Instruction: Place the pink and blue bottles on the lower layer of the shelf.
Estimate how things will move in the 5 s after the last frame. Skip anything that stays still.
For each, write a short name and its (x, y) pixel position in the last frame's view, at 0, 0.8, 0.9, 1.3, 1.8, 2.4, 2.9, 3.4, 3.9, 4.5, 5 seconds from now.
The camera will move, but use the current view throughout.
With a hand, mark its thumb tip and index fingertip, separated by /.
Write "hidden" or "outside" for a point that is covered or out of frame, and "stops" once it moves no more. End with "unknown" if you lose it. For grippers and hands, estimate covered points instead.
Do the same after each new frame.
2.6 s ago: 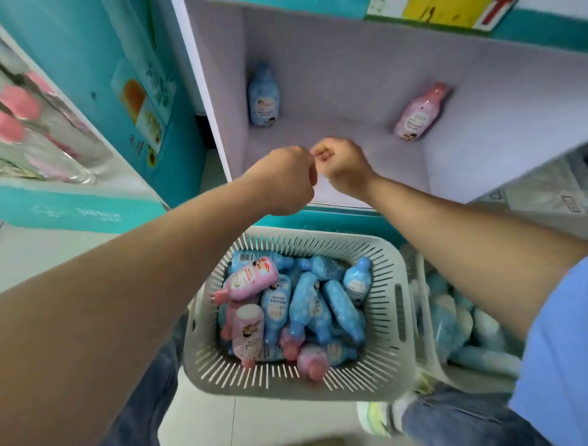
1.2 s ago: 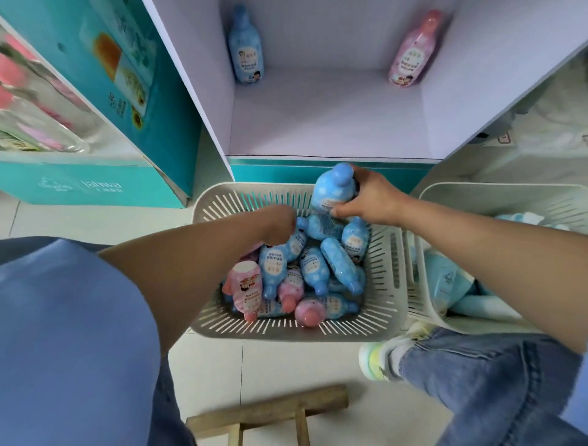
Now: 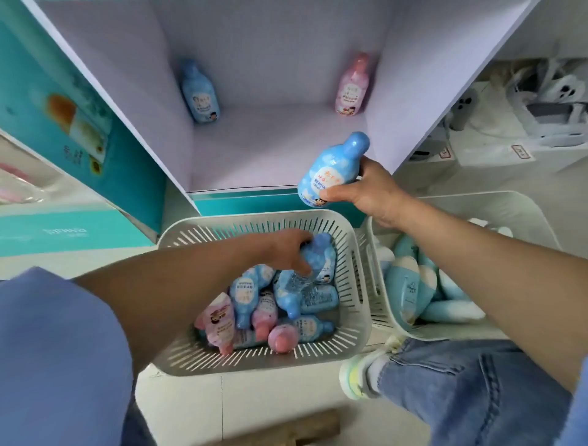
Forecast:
blue bottle: (331, 172) (300, 164) (294, 166) (274, 139) (240, 89) (231, 92) stops
blue bottle: (308, 260) (232, 229) (226, 218) (214, 188) (216, 141) (187, 127) (200, 144) (241, 127) (260, 92) stops
left hand: (309, 273)/(311, 248) (253, 202)/(255, 207) (239, 187)/(234, 194) (214, 152)/(209, 162) (221, 94)/(215, 119) (198, 87)/(186, 108) (212, 98)/(194, 110) (209, 89)/(195, 118) (227, 126)/(232, 127) (233, 171)/(239, 175) unknown
right hand: (318, 194)/(327, 164) (286, 184)/(296, 159) (284, 186)/(294, 161) (265, 158)/(275, 140) (226, 116)/(241, 101) (232, 111)/(240, 82) (221, 136)/(196, 124) (232, 150)/(232, 117) (251, 103)/(264, 80) (267, 156)/(259, 154) (232, 300)/(226, 298)

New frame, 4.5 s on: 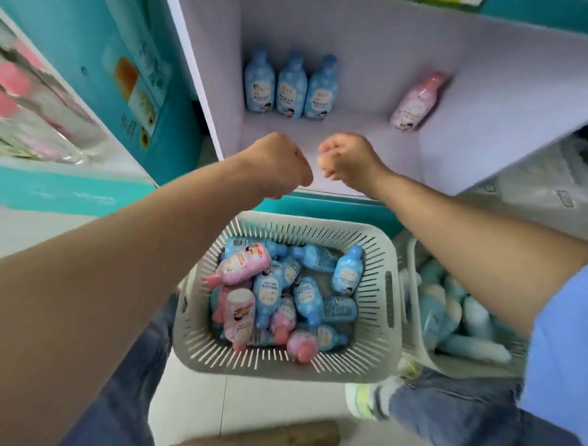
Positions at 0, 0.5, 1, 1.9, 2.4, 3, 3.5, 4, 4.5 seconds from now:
blue bottle: (267, 293) (267, 293) (293, 286) (340, 245) (382, 196) (382, 112) (354, 96) (350, 95) (352, 91)
blue bottle: (308, 300) (308, 300) (308, 300) (315, 302) (330, 270) (343, 193) (322, 127) (322, 121) (327, 131)
right hand: (326, 163)/(319, 160) (260, 302)/(251, 297) (304, 292)/(289, 277) (334, 261)/(333, 231) (364, 203)/(379, 181) (363, 116)/(386, 100) (339, 103)/(360, 89) (338, 102)/(361, 85) (349, 141)/(325, 116)

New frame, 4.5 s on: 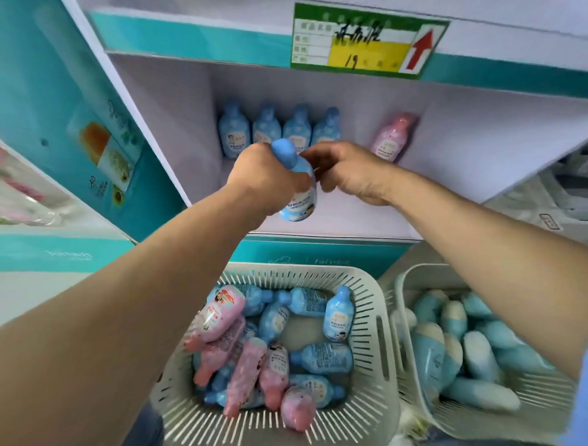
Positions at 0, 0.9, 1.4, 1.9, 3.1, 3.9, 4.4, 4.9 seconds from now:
blue bottle: (296, 182) (311, 162) (229, 147) stops
blue bottle: (304, 302) (304, 302) (304, 302) (304, 302) (315, 304) (364, 294) (366, 283) (366, 264)
blue bottle: (338, 315) (338, 315) (338, 315) (338, 315) (338, 315) (327, 320) (325, 318) (309, 304)
left hand: (312, 170)/(293, 158) (279, 182)/(277, 178) unknown
right hand: (321, 188)/(294, 167) (291, 170)/(316, 151) (220, 155)/(239, 135) (252, 174)/(246, 172) (329, 293)/(315, 288) (376, 283)/(362, 279) (377, 273)/(366, 266) (384, 251)/(366, 226)

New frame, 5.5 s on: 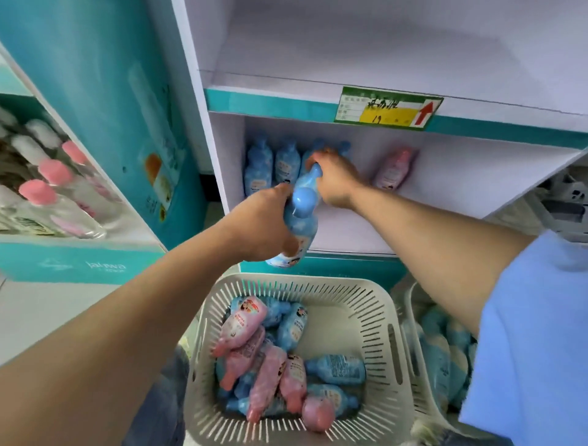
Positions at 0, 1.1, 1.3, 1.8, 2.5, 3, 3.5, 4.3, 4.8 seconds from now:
blue bottle: (308, 179) hidden hidden (285, 179) stops
blue bottle: (295, 230) (283, 208) (297, 210) (330, 190) (316, 184) stops
blue bottle: (270, 310) (270, 310) (270, 310) (270, 310) (270, 310) (270, 310) (268, 311) (349, 314) (346, 305)
left hand: (297, 242)/(292, 209) (289, 223)/(284, 188) (307, 227)/(293, 185) (294, 236)/(287, 227) (288, 224)/(286, 219) (273, 290)/(268, 282) (267, 264)/(270, 260) (290, 330)/(283, 326) (301, 342)/(280, 323)
right hand: (323, 174)/(309, 166) (315, 199)/(284, 185) (300, 216)/(292, 196) (320, 188)/(330, 181) (313, 184)/(325, 176) (287, 314)/(286, 314) (278, 319)/(279, 314) (350, 305)/(353, 301) (348, 298)/(348, 289)

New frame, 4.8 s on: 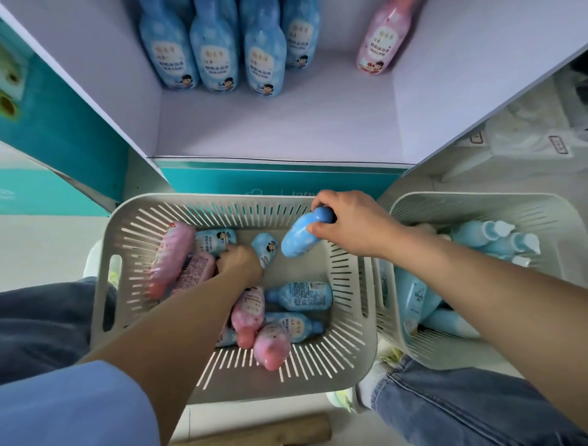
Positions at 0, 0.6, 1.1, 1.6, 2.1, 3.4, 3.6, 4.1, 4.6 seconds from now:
blue bottle: (304, 233) (333, 193) (344, 126) (331, 88) (312, 60) (305, 50) stops
blue bottle: (261, 251) (255, 262) (242, 236) (255, 202) (247, 106) (204, 100) (198, 77) (164, 73) (167, 75)
left hand: (260, 272)/(236, 252) (259, 272)/(241, 254) (247, 240)/(237, 192) (259, 206)/(258, 158) (252, 112)/(239, 64) (128, 119)/(114, 30) (100, 136)/(113, 111) (24, 72)/(57, 75) (177, 176)/(173, 178)
right hand: (308, 223)/(310, 212) (349, 144)/(373, 160) (371, 56)/(408, 91) (337, 14)/(366, 37) outside/(339, 4) (203, 131)/(203, 85) (193, 115)/(206, 72) (162, 101)/(175, 61) (235, 201)/(230, 195)

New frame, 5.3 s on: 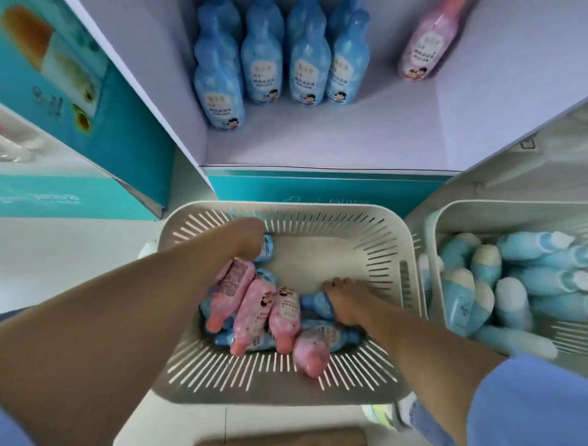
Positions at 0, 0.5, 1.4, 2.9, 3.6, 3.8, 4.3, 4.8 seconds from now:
blue bottle: (323, 304) (318, 260) (323, 251) (312, 66) (251, 81) stops
blue bottle: (263, 247) hidden hidden (262, 263) (217, 187) (203, 163) (288, 52) (303, 85)
left hand: (251, 239)/(250, 237) (275, 250)/(271, 243) (265, 246)/(268, 235) (309, 241)/(284, 201) (248, 178)/(234, 135) (253, 161)/(225, 142) (302, 28)/(312, 67) (242, 116)/(245, 114)
right hand: (334, 312)/(327, 287) (322, 281)/(311, 247) (328, 271)/(315, 239) (312, 62)/(323, 35) (258, 100)/(264, 55) (274, 94)/(274, 63) (354, 1)/(325, 58) (293, 100)/(323, 77)

